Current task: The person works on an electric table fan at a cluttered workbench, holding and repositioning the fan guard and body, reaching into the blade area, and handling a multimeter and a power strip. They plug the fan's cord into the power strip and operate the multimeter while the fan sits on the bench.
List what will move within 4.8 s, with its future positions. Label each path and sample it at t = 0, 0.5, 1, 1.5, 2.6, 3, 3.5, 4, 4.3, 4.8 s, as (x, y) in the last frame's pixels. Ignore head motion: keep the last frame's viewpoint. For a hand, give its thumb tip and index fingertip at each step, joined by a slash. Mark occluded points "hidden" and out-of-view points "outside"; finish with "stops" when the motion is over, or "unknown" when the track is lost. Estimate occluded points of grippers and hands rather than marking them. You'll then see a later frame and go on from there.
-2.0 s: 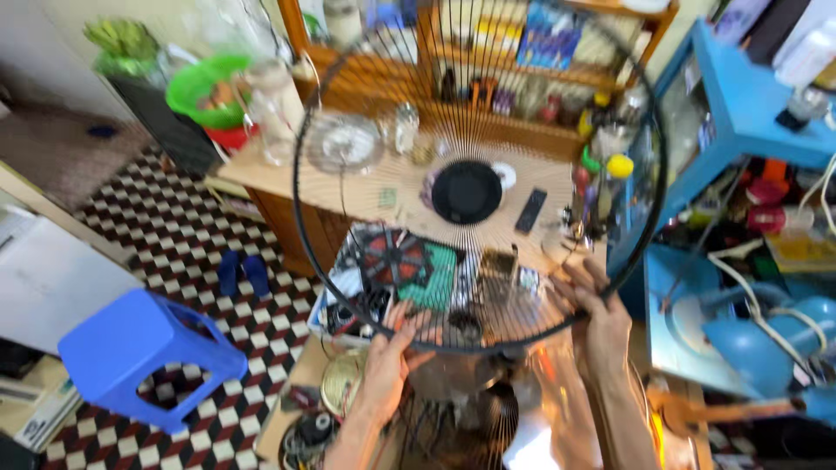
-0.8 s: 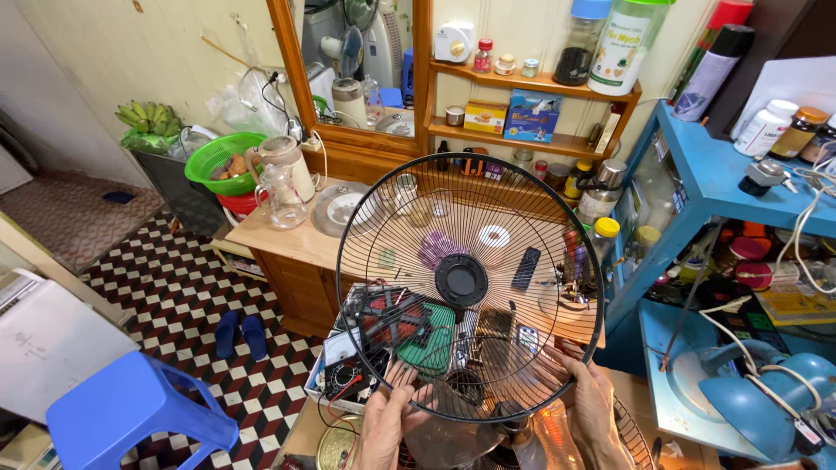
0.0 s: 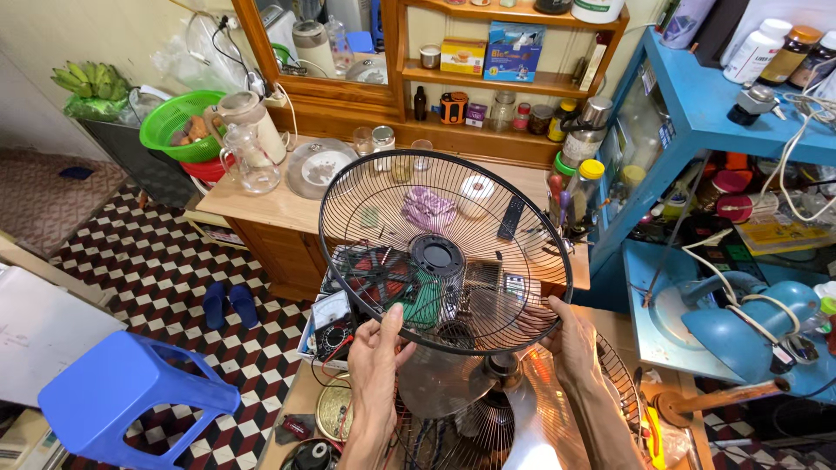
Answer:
black wire front fan guard: (441, 255) (439, 254) (448, 245) (469, 174) (413, 227) (475, 285) (502, 396) (515, 386) stops
left hand: (393, 308)/(392, 332) (396, 310)/(396, 318) (422, 307)/(399, 290) (380, 259)/(407, 248) (319, 268)/(356, 258) (326, 220)/(351, 234) (414, 298)/(408, 320) (427, 301)/(429, 309) (428, 307)/(430, 319) (433, 307)/(430, 316)
right hand: (554, 302)/(539, 304) (552, 308)/(538, 308) (562, 312)/(554, 311) (547, 308)/(533, 289) (634, 254)/(610, 279) (743, 345)/(705, 354) outside outside outside outside

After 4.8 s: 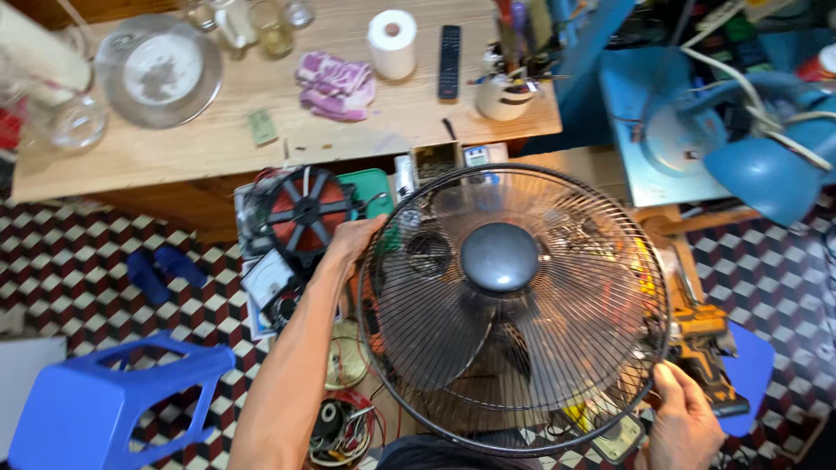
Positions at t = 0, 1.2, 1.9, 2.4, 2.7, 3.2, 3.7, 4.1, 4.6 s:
black wire front fan guard: (507, 281) (499, 270) (518, 267) (509, 254) (516, 254) (516, 257) (502, 270) (505, 273) (516, 278)
left hand: (385, 216)/(384, 224) (384, 199)/(383, 218) (363, 244)/(367, 251) (362, 315)/(370, 312) (368, 325)/(372, 317) (372, 329)/(377, 309) (370, 336)/(384, 329) (375, 339)/(380, 322) (392, 373)/(393, 349)
right hand: (664, 372)/(661, 363) (500, 152)/(510, 161) (520, 156)/(521, 165) (529, 149)/(533, 161) (537, 149)/(536, 168) (563, 157)/(562, 176) (648, 223)/(634, 237) (661, 247)/(647, 254) (680, 330)/(652, 326)

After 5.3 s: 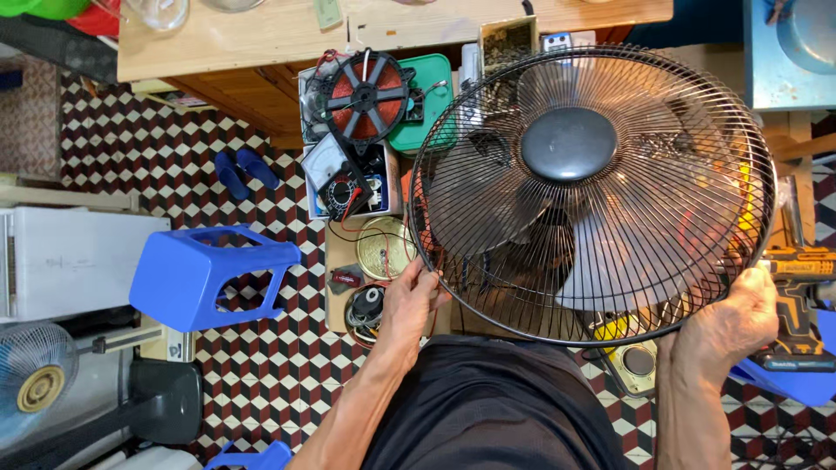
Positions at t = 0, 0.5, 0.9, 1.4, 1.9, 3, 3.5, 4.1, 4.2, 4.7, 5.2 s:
black wire front fan guard: (577, 170) (575, 170) (574, 175) (575, 183) (575, 175) (571, 192) stops
left hand: (433, 275)/(439, 259) (433, 268)/(434, 256) (439, 271)/(438, 259) (442, 275)/(439, 264) (425, 248)/(416, 230) (464, 108)/(480, 131) (460, 110)/(474, 130) (462, 109)/(457, 121) (460, 109)/(458, 123) (463, 110)/(456, 117) (465, 106)/(463, 114)
right hand: (754, 275)/(723, 273) (685, 324)/(705, 302) (613, 342)/(632, 322) (568, 350)/(570, 344) (575, 340)/(565, 334) (665, 360)/(683, 345) (679, 364)/(685, 355) (672, 362)/(701, 333) (677, 363)/(705, 333) (719, 360)/(725, 349) (713, 356)/(725, 348)

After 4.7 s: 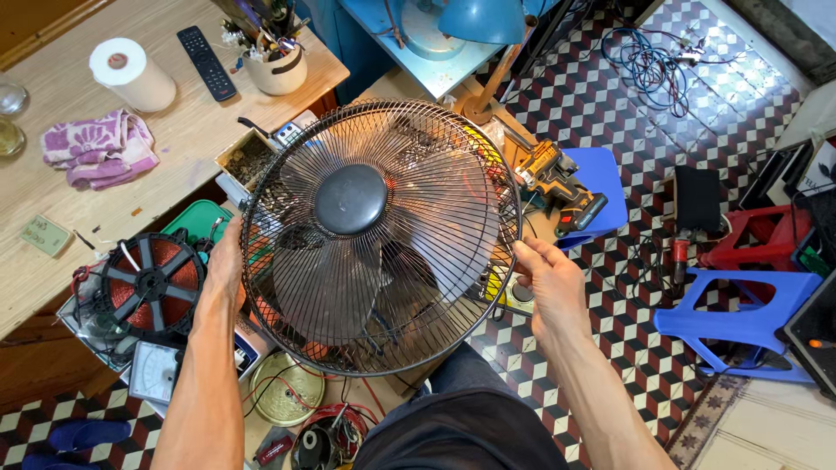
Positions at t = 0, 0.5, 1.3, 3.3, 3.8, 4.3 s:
black wire front fan guard: (364, 218) (364, 220) (371, 219) (379, 195) (363, 180) (347, 182)
left hand: (233, 222)/(235, 231) (231, 218)/(239, 224) (231, 214)/(236, 217) (212, 207)/(224, 201) (276, 343)/(285, 330) (327, 344)/(339, 323)
right hand: (521, 247)/(521, 238) (518, 247)/(521, 237) (486, 124)/(471, 141) (361, 85)/(353, 102) (459, 93)/(442, 115) (465, 107)/(433, 120)

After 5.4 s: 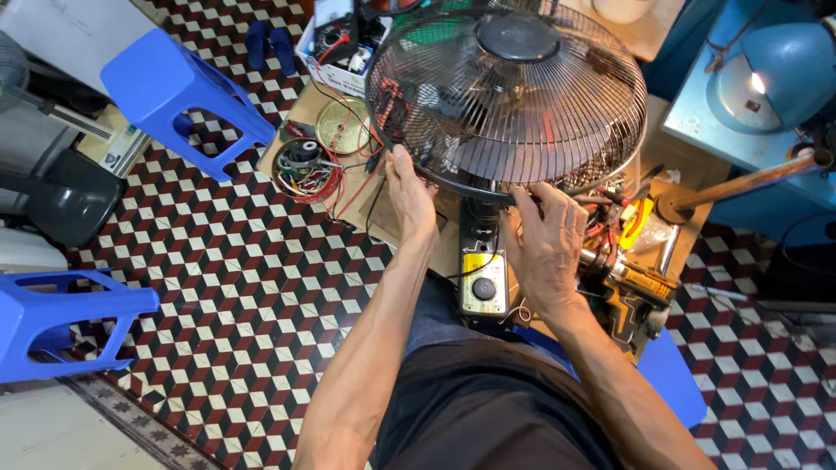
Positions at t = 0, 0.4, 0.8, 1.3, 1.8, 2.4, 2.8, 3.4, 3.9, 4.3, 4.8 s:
black wire front fan guard: (512, 72) (508, 73) (506, 82) (510, 91) (506, 89) (501, 74) (501, 71) (494, 71) (494, 72) (487, 65) (486, 73)
left hand: (396, 150)/(404, 148) (398, 143)/(398, 139) (471, 218)/(472, 191) (472, 206)/(476, 195) (473, 212)/(478, 201) (474, 218)/(472, 206) (428, 208)/(411, 197) (439, 198)/(443, 204) (421, 204)/(432, 207) (380, 166)/(393, 169) (371, 175)/(399, 183)
right hand: (506, 218)/(519, 189) (501, 204)/(513, 191) (499, 207)/(510, 195) (503, 213)/(509, 203) (559, 213)/(541, 217) (516, 205)/(509, 207) (510, 202)/(508, 205) (503, 207)/(505, 209) (507, 212)/(503, 215) (496, 199)/(497, 203) (482, 205)/(479, 213)

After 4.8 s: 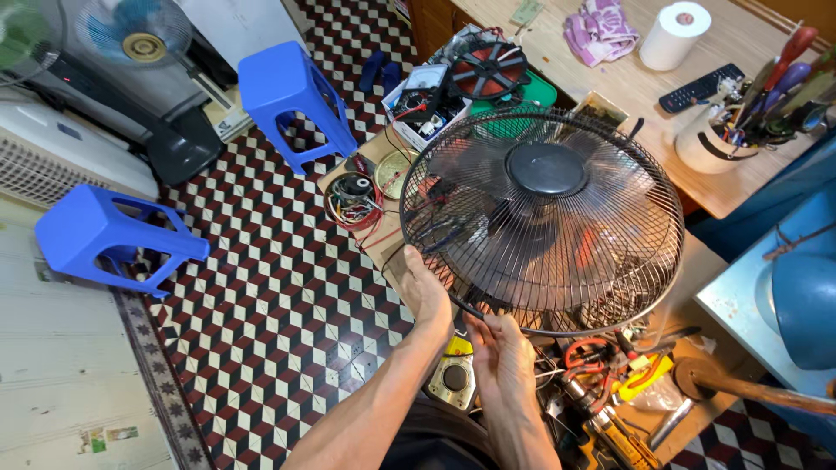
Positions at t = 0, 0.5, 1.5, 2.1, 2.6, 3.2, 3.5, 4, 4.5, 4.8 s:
black wire front fan guard: (543, 196) (542, 197) (523, 260) (474, 283) (475, 274) (462, 263) (441, 259) (443, 265) (440, 254) (423, 258)
electric fan body with blades: (520, 242) (520, 242) (494, 262) (462, 281) (461, 280) (475, 286) (457, 284) (455, 294) (449, 285) (436, 288)
left hand: (407, 248)/(433, 258) (388, 211)/(416, 213) (533, 153)/(531, 180) (474, 155)/(481, 180) (471, 153)/(476, 178) (600, 383)/(597, 367) (600, 380)/(561, 413) (528, 423)/(551, 412) (478, 411)/(514, 385) (429, 420)/(477, 380)
right hand: (495, 315)/(490, 320) (507, 315)/(499, 319) (509, 411)/(538, 404) (480, 460)/(504, 443) (533, 445)/(530, 418) (506, 431)/(511, 420) (484, 429)/(487, 401) (451, 444)/(459, 412) (412, 423)/(424, 390) (409, 425)/(418, 393)

